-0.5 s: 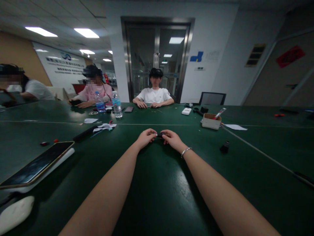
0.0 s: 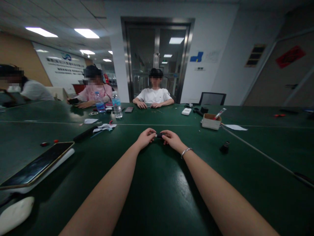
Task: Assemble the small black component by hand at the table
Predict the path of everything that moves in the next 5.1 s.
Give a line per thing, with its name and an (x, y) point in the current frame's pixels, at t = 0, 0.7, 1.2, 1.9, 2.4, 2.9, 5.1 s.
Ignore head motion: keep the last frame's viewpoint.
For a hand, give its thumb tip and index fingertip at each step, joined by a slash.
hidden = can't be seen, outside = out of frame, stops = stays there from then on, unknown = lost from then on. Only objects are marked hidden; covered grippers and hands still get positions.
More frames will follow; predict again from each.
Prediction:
small black component with metal tip: (159, 136) (160, 136) (159, 136) (159, 137) (159, 136) (160, 135) (150, 141)
left hand: (156, 134)/(156, 133) (157, 135)/(156, 134) (158, 137)/(157, 134) (157, 134)/(156, 138) (157, 132)/(155, 139) (158, 135)/(157, 133) (156, 140)/(152, 139)
right hand: (162, 137)/(160, 133) (162, 136)/(160, 133) (162, 136)/(161, 133) (162, 136)/(160, 133) (162, 137)/(160, 133) (162, 135)/(160, 133) (206, 120)/(213, 114)

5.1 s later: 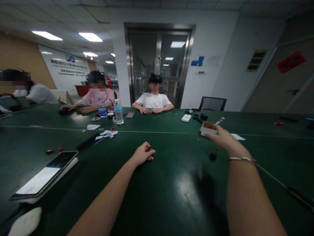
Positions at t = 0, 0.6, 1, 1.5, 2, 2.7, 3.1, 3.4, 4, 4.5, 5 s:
small black component with metal tip: (150, 151) (157, 150) (156, 149) (157, 151) stops
right hand: (203, 133)/(210, 126) (156, 153)/(154, 149) (154, 152)/(155, 151) (156, 153)/(156, 153) (157, 153)/(157, 150) stops

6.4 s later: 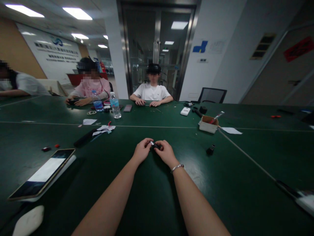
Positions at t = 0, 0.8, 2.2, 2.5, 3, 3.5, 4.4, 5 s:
small black component with metal tip: (156, 146) (156, 146) (156, 147) (156, 147) (156, 146) (155, 146) (121, 142) (91, 147)
small black component with metal tip: (210, 150) (210, 150) (210, 150) (210, 150) (210, 150) (210, 150) (210, 150) (189, 147)
left hand: (151, 144)/(153, 140) (151, 143)/(153, 140) (152, 141)/(152, 145) (152, 144)/(153, 141) (152, 143)/(153, 143) (151, 141)/(151, 142) (126, 138)/(125, 138) (95, 145)/(95, 144)
right hand: (156, 148)/(154, 145) (156, 149)/(154, 145) (155, 149)/(154, 145) (155, 149)/(154, 145) (155, 149)/(154, 145) (155, 149)/(154, 145) (210, 137)/(216, 135) (185, 143)/(187, 139)

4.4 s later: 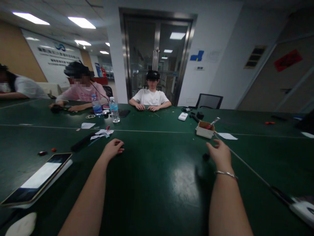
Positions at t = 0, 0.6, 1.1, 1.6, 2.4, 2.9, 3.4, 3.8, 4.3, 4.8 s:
small black component with metal tip: (119, 147) (89, 151) (87, 150) (87, 151) (91, 152) stops
small black component with metal tip: (206, 157) (185, 152) (154, 151) (155, 151) (157, 150) (153, 149) (154, 147) (153, 149) stops
left hand: (124, 143)/(123, 143) (92, 149)/(93, 148) (92, 147)/(89, 146) (94, 146)/(88, 148) (153, 149)/(153, 148) (152, 149)/(151, 145) (153, 147)/(152, 144) (152, 144)/(150, 146) (149, 141)/(150, 151) (148, 141)/(150, 153)
right hand: (206, 142)/(212, 140) (182, 148)/(184, 144) (152, 153)/(151, 148) (152, 153)/(152, 149) (152, 152)/(153, 147) (155, 148)/(156, 145) (156, 146)/(156, 144) (155, 147)/(155, 144) (155, 150)/(154, 144) (154, 152)/(155, 146)

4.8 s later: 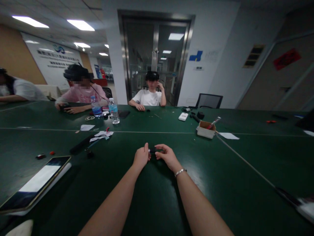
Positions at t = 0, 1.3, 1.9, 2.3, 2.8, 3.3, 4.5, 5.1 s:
left hand: (148, 143)/(150, 155) (150, 146)/(150, 148) stops

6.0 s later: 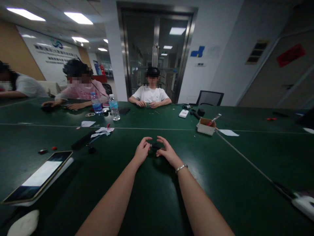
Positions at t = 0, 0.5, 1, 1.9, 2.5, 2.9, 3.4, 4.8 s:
left hand: (150, 144)/(152, 140) (150, 144)/(151, 139) (149, 144)/(151, 140) (152, 142)/(151, 147) (152, 144)/(151, 140) (153, 143)/(152, 143) stops
right hand: (156, 149)/(157, 138) (157, 147)/(158, 138) (157, 144)/(155, 143) (158, 145)/(157, 143) (159, 144)/(159, 143) (159, 143)/(159, 143) (159, 144)/(158, 143) (158, 146)/(157, 142)

